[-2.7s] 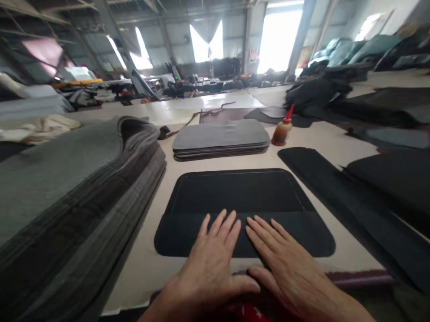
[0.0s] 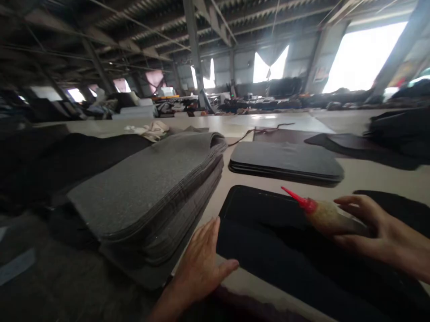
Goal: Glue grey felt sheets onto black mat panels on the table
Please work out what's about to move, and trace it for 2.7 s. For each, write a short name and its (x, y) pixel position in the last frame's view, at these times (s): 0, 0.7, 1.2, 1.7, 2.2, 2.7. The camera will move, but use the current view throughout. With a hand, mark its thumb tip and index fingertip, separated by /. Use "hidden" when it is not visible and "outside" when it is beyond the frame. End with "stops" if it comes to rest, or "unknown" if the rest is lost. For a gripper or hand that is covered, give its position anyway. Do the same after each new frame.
glue bottle with red nozzle: (329, 219) (255, 240) (246, 237) (236, 230) (232, 229) (271, 239)
left hand: (232, 262)/(217, 221) (224, 255)/(208, 214) (225, 255)/(214, 216) (225, 254)/(214, 217) stops
right hand: (337, 229)/(333, 203) (262, 244)/(258, 233) (256, 238)/(247, 229) (238, 225)/(240, 224) (239, 224)/(236, 220) (281, 236)/(274, 232)

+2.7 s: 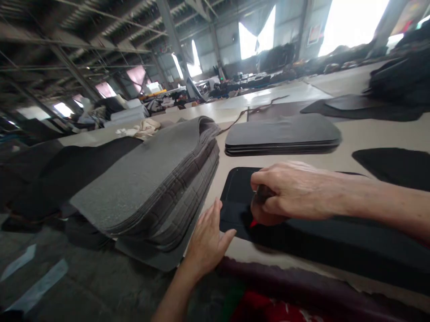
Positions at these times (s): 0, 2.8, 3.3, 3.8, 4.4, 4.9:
grey felt sheet: (141, 168) (141, 168) (141, 168) (141, 168) (153, 166) (146, 168)

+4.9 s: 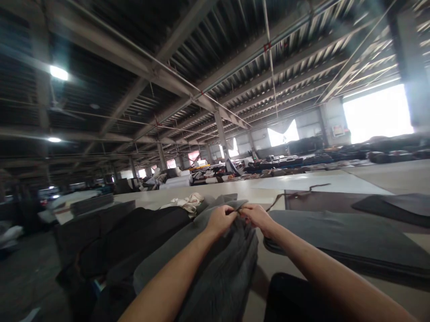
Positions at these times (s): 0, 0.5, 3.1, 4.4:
grey felt sheet: (202, 255) (189, 244) outside outside
left hand: (239, 211)/(235, 213) (183, 186)/(182, 189) (272, 301)/(268, 288) (266, 314)/(263, 308)
right hand: (240, 210)/(242, 216) (249, 219)/(252, 220) unknown

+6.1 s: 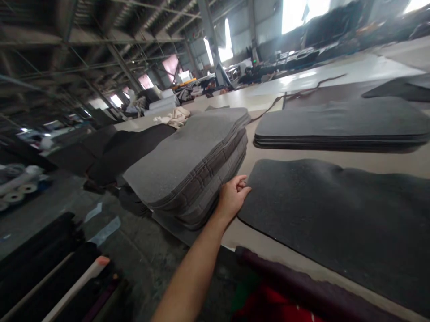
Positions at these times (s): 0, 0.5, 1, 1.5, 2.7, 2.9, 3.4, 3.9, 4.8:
left hand: (249, 188)/(248, 177) (249, 190)/(246, 179) (304, 192)/(312, 187) (335, 214)/(339, 201) (335, 216)/(322, 180) (332, 209)/(331, 182) (351, 195)/(361, 182) (362, 202)/(361, 178) (363, 201)/(360, 180)

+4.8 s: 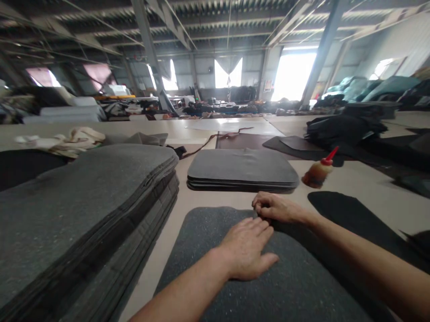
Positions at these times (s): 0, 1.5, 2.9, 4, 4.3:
black mat panel: hidden hidden hidden (332, 269) (270, 134)
grey felt sheet: (265, 268) (265, 268) (265, 268) (299, 218) (280, 75)
left hand: (281, 260)/(275, 230) (281, 263)/(251, 208) (193, 229)/(190, 210) (154, 279)/(188, 261) (178, 101)/(182, 113)
right hand: (261, 212)/(260, 215) (261, 227)/(267, 208) (334, 274)/(330, 238) outside/(409, 211) (367, 95)/(346, 109)

